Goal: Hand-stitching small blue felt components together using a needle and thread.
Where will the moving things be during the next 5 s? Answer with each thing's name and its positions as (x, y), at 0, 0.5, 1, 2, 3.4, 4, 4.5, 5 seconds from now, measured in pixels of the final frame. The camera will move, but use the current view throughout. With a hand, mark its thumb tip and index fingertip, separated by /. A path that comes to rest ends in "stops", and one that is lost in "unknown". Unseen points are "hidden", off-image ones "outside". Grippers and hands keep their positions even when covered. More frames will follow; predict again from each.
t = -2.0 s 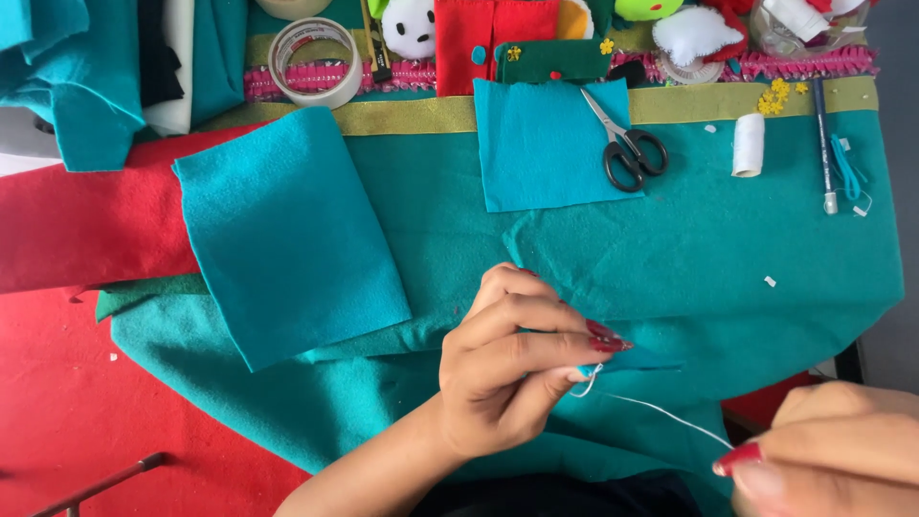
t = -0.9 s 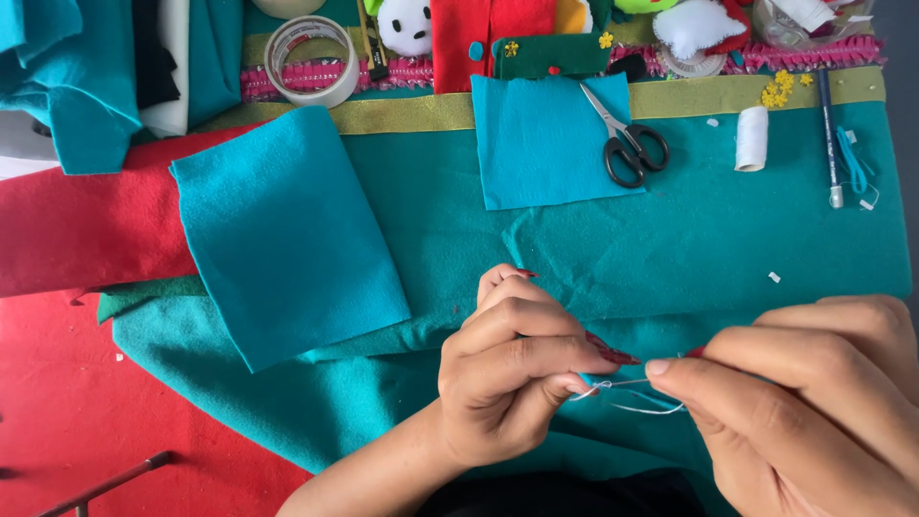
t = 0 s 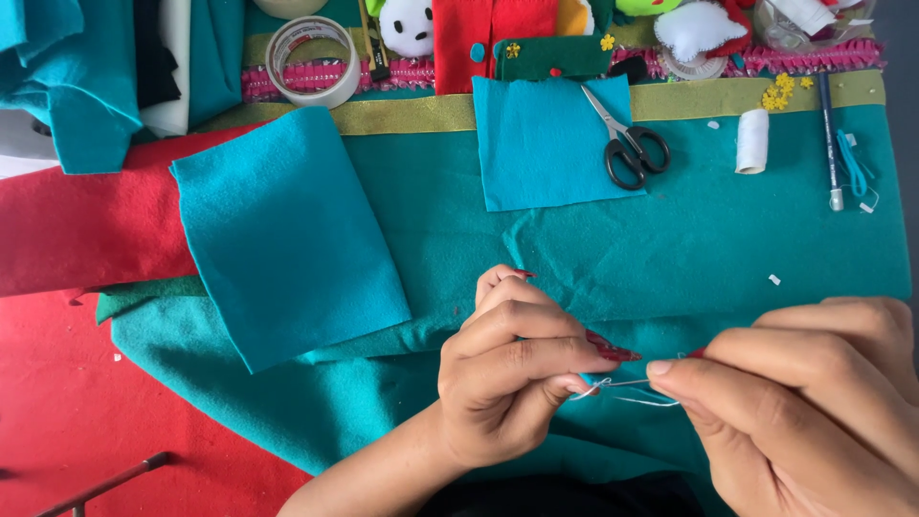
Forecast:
small folded blue felt piece with red pin: (629, 386) (602, 361) (587, 337) (654, 383) (532, 374) (688, 454) (689, 461) (677, 467)
sewing needle with white thread: (632, 382) (673, 253) (640, 318) hidden hidden hidden hidden hidden
black-handled scissors: (625, 139) (625, 139) (625, 139) (625, 139) (873, 290) (802, 447) (787, 454) (782, 457)
left hand: (583, 382)/(609, 358) (554, 353)/(578, 334) (542, 332)/(557, 326) (601, 369)/(614, 355) (601, 507)/(624, 498) (638, 430)/(657, 403) (633, 431)/(658, 403) (646, 440)/(662, 402)
right hand: (662, 368)/(655, 359) (692, 268)/(691, 267) (643, 333)/(642, 340) (617, 187)/(669, 111) outside (795, 476)/(780, 491) outside/(788, 494) (811, 515)/(772, 504)

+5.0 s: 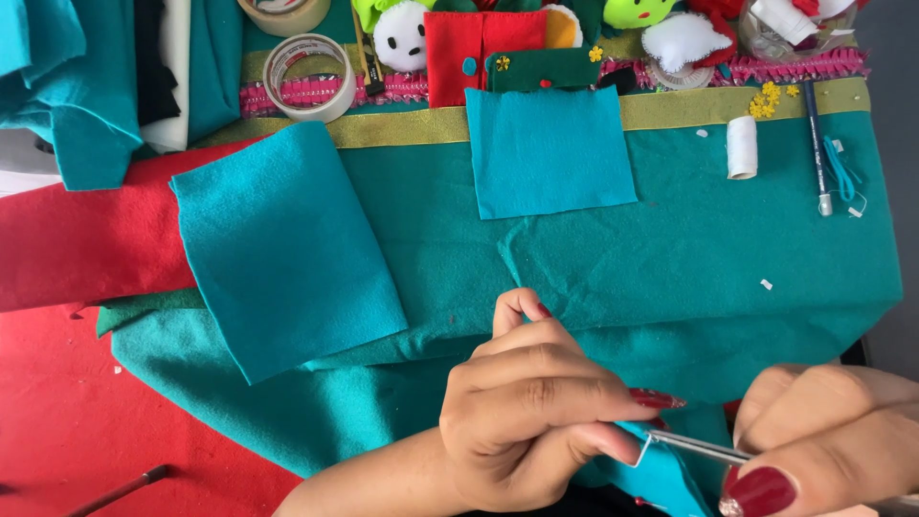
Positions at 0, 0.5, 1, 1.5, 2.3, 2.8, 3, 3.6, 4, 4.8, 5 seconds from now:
small folded blue felt piece with red pin: (661, 474) (652, 479) (646, 453) (646, 429) (643, 423) (650, 425) (661, 429) (665, 438) (661, 440) (672, 445) (673, 447)
black-handled scissors: (761, 462) (766, 471) (793, 451) (659, 185) (652, 184) (790, 216) (869, 403) (800, 432) (803, 470) (827, 461) (819, 454)
left hand: (630, 447)/(646, 410) (634, 441)/(657, 423) (625, 416)/(629, 400) (620, 400)/(628, 374) (613, 402)/(624, 377) (617, 405)/(627, 387) (626, 410)/(632, 386) (628, 416)/(639, 390) (630, 412)/(641, 386) (636, 423)/(653, 394) (642, 423)/(652, 397)
right hand: outside/(760, 509) outside/(749, 513) (899, 486)/(791, 480) (651, 163)/(677, 184) (631, 178)/(693, 155) (823, 187)/(833, 176) (888, 403)/(918, 445) outside/(879, 438) (796, 509)/outside (808, 458)/(916, 490) (878, 473)/outside

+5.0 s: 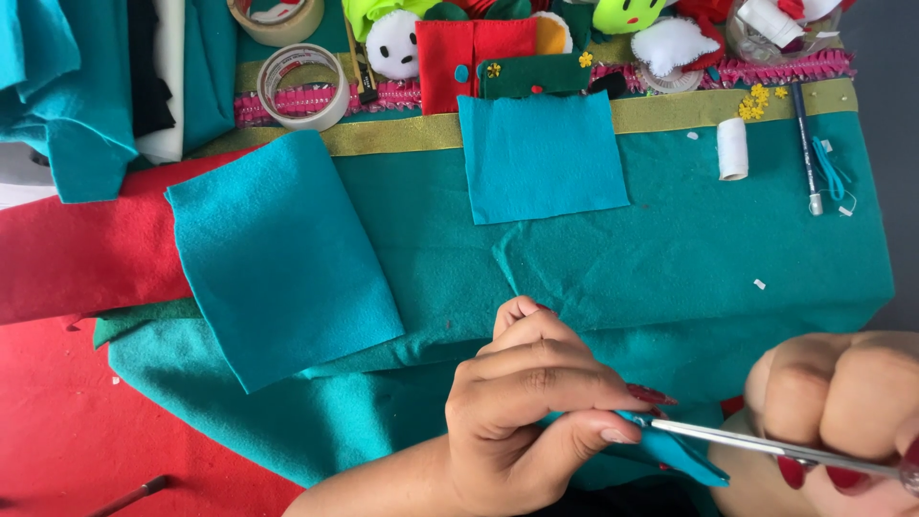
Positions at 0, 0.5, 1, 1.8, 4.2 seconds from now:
small folded blue felt piece with red pin: (661, 448) (662, 448) (672, 466) (672, 486) (663, 451)
black-handled scissors: (801, 452) (791, 450) (804, 450) (818, 452) (890, 391)
left hand: (629, 425)/(640, 399) (626, 425)/(646, 397) (631, 440)/(652, 417) (619, 446)/(656, 432) (638, 418)/(637, 410)
right hand: (861, 470)/(913, 476) (854, 489)/(881, 485) outside/(903, 468) outside outside/(910, 388)

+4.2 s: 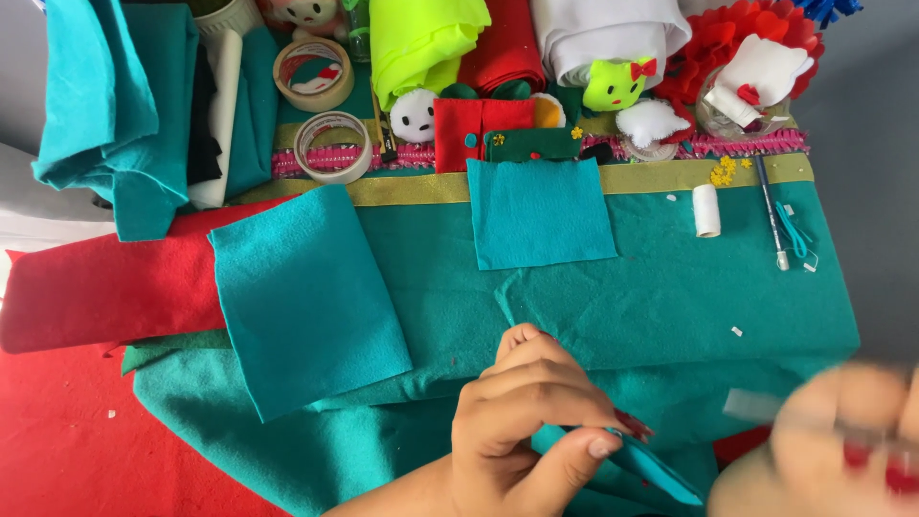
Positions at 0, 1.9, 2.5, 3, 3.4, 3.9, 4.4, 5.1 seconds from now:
small folded blue felt piece with red pin: (635, 460) (543, 325) (540, 319) (559, 317) (596, 346) (639, 367) (641, 376) (641, 384)
sewing needle with white thread: hidden (720, 464) (745, 361) (709, 501) (664, 447) (618, 392) (610, 403) (606, 410)
black-handled scissors: (847, 428) (667, 249) stops
left hand: (613, 431)/(615, 428) (507, 282)/(517, 280) (500, 278)/(510, 269) (528, 288)/(536, 283) (565, 320)/(575, 316) (589, 369)/(597, 356) (592, 383)/(600, 374) (592, 396)/(600, 386)
right hand: outside/(862, 425) (823, 491)/(837, 455) (731, 405)/(716, 370) (757, 505)/outside (665, 435)/(618, 429) (635, 415)/(618, 398) (630, 412)/(615, 414) (621, 413)/(617, 414)

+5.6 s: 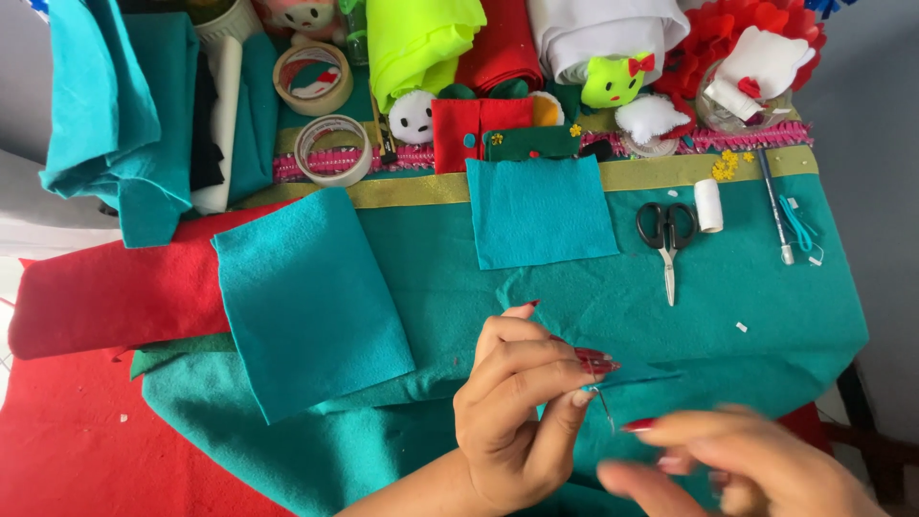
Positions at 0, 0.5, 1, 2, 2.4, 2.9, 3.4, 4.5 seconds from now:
small folded blue felt piece with red pin: (626, 382) (625, 411) (643, 429) (647, 438) (640, 440) (632, 410) (628, 409) (621, 402)
sewing needle with white thread: (603, 404) (671, 348) (737, 294) (794, 266) (811, 255) (685, 389) (635, 363) (632, 388)
left hand: (583, 388)/(593, 380) (605, 398)/(613, 399) (610, 411)/(623, 409) (606, 418)/(623, 415) (607, 413)/(623, 408) (594, 378)/(611, 363) (597, 379)/(609, 363) (603, 377)/(606, 360)
right hand: (663, 471)/(658, 438) (636, 378)/(624, 386) (749, 299)/(737, 291) (830, 307)/(833, 303) (861, 301)/(850, 295) (708, 360)/(672, 356) (647, 340)/(642, 337) (639, 364)/(635, 353)

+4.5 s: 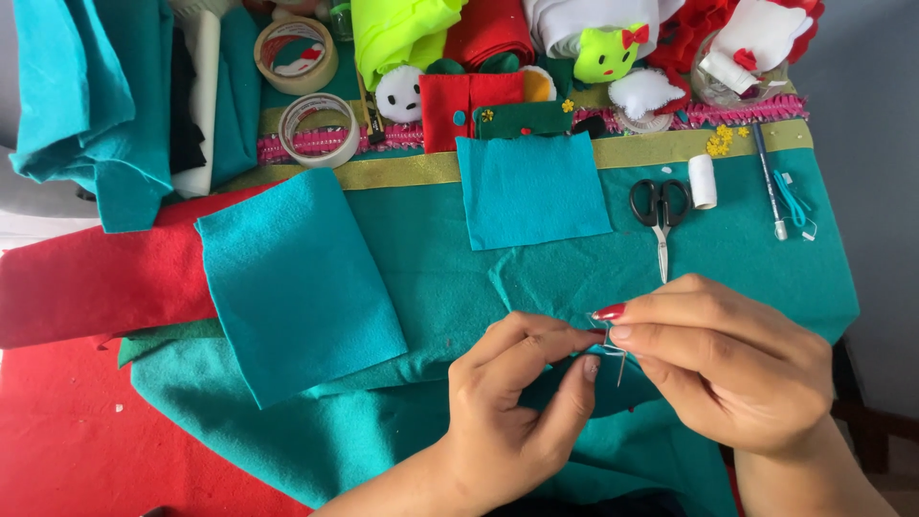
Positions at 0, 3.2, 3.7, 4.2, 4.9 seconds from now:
small folded blue felt piece with red pin: (610, 382) (617, 396) (621, 400) (623, 433) (629, 430)
sewing needle with white thread: (622, 368) hidden hidden (831, 267) (686, 330)
left hand: (592, 357)/(596, 340) (595, 382)/(597, 370) (596, 387)/(598, 379) (593, 401)/(608, 382) (590, 402)/(598, 388)

